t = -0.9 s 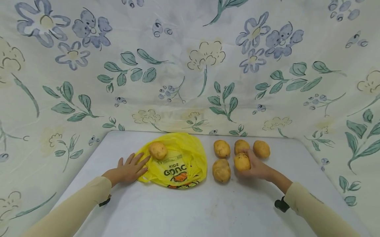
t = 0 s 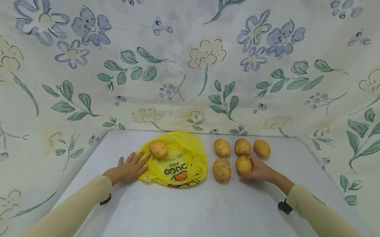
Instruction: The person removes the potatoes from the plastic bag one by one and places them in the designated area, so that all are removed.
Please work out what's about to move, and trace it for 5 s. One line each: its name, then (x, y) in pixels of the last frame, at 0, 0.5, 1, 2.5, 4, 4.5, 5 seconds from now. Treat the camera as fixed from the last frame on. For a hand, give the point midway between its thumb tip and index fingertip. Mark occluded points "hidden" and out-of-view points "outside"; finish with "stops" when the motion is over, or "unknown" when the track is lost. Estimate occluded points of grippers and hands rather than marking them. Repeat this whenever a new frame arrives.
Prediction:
right hand: (231, 164) (250, 151) (266, 147) (261, 146) (209, 126) (176, 131) (151, 141)

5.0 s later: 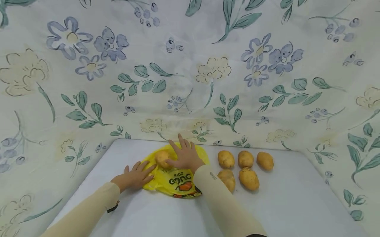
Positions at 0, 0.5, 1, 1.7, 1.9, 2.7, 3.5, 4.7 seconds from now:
smooth yellow potato: (163, 159) (163, 159) (163, 160) (162, 163) (164, 165) (169, 171) (176, 169) (226, 151)
right hand: (158, 149) (146, 154) (142, 157) (145, 164) (147, 166) (155, 174) (162, 170) (210, 149)

